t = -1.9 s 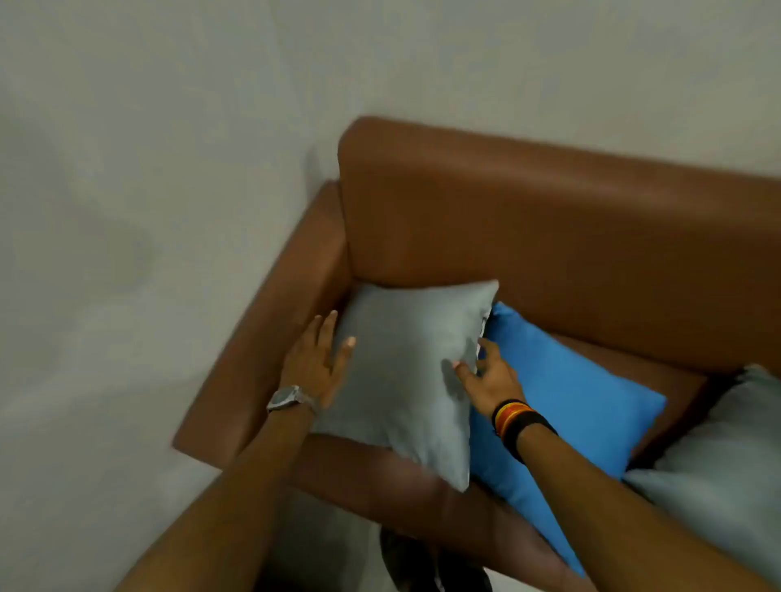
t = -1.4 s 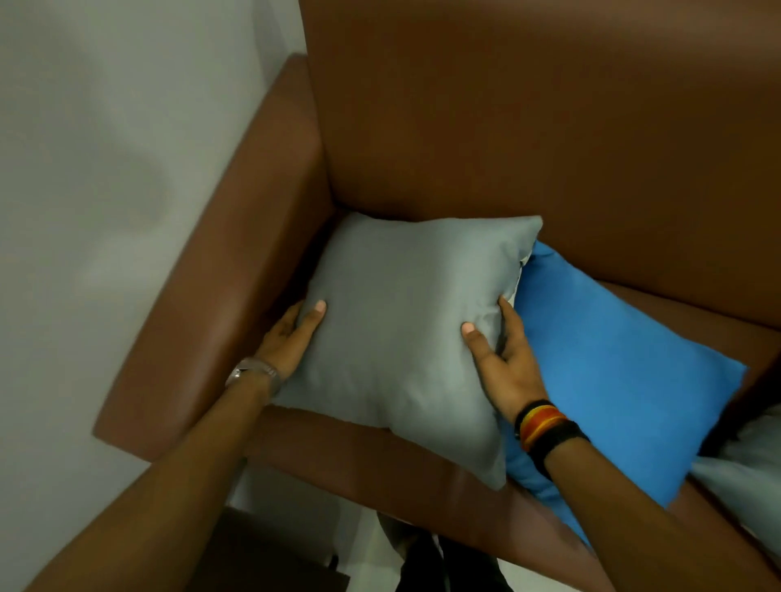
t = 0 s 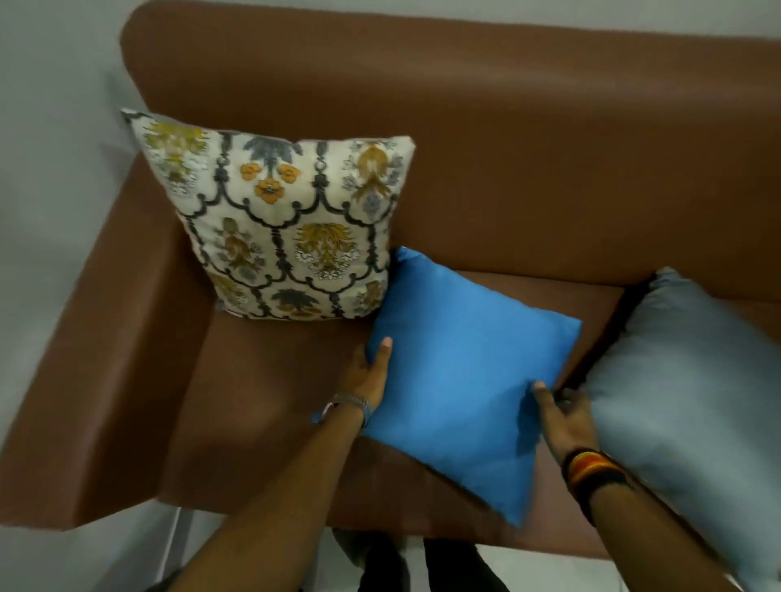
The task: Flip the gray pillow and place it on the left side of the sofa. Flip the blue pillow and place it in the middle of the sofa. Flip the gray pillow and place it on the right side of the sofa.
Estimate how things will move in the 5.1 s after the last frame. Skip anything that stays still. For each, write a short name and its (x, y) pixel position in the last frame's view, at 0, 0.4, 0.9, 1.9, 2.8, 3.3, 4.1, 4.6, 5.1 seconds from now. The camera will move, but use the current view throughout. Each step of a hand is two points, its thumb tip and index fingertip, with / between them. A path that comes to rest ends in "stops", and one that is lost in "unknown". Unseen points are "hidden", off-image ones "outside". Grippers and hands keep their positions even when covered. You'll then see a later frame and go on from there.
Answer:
blue fan-patterned pillow: (464, 372) (511, 385) (590, 260) (530, 263) stops
cream floral pillow with gray back: (696, 403) (696, 403) (696, 403) (702, 407) outside (776, 281) outside outside outside
left hand: (385, 330)/(372, 340) (412, 323)/(411, 331) (523, 273)/(458, 234) (701, 353)/(631, 335) outside/(678, 278) outside/(667, 281) outside outside (657, 323)/(611, 333)
right hand: (531, 377)/(538, 402) (576, 372)/(562, 372) (628, 294)/(649, 256) outside outside outside outside outside outside

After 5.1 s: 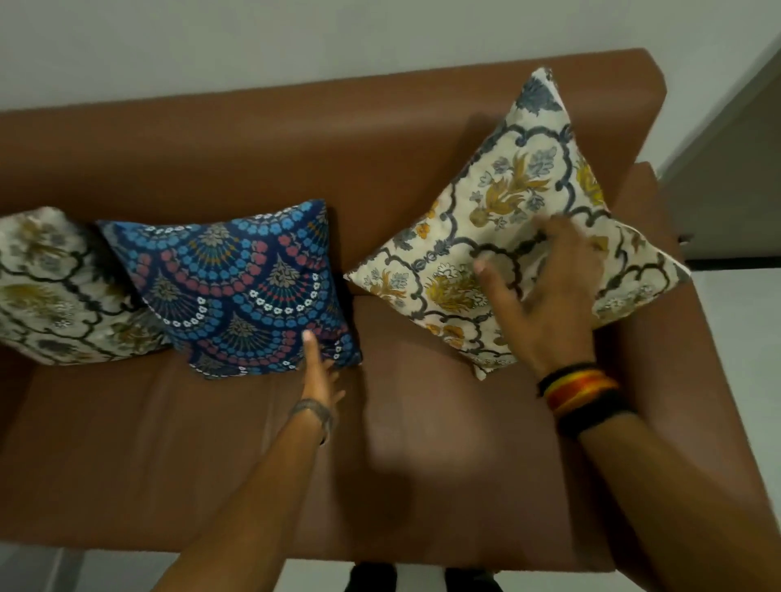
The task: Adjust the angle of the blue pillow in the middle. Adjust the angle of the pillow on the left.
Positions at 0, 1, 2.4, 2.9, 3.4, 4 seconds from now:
cream floral pillow with gray back: (67, 293) (67, 293) (67, 293) (74, 286) (54, 267) (61, 262)
blue fan-patterned pillow: (240, 290) (221, 270) (289, 267) stops
left hand: (308, 332)/(319, 342) (154, 311)/(223, 324) outside/(19, 365) outside outside/(14, 325) outside
right hand: (478, 258)/(529, 227) (137, 235)/(223, 210) (22, 261)/(85, 228) outside/(30, 274) outside outside

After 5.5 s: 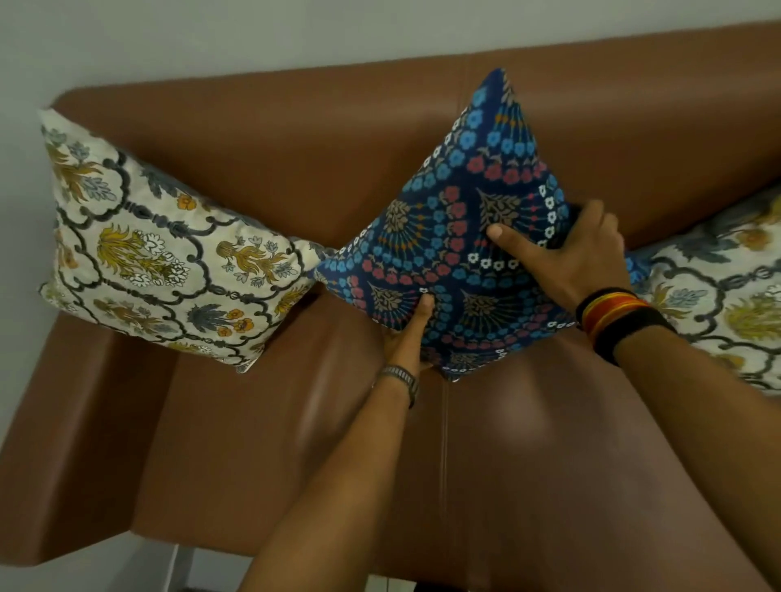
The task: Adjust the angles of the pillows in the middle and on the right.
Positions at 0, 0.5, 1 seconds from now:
cream floral pillow with gray back: (722, 299) (722, 299) outside
left hand: (436, 291)/(414, 302) (474, 344)/(462, 354) (777, 295)/(692, 309)
right hand: (491, 231)/(562, 216) (613, 200)/(704, 151) outside

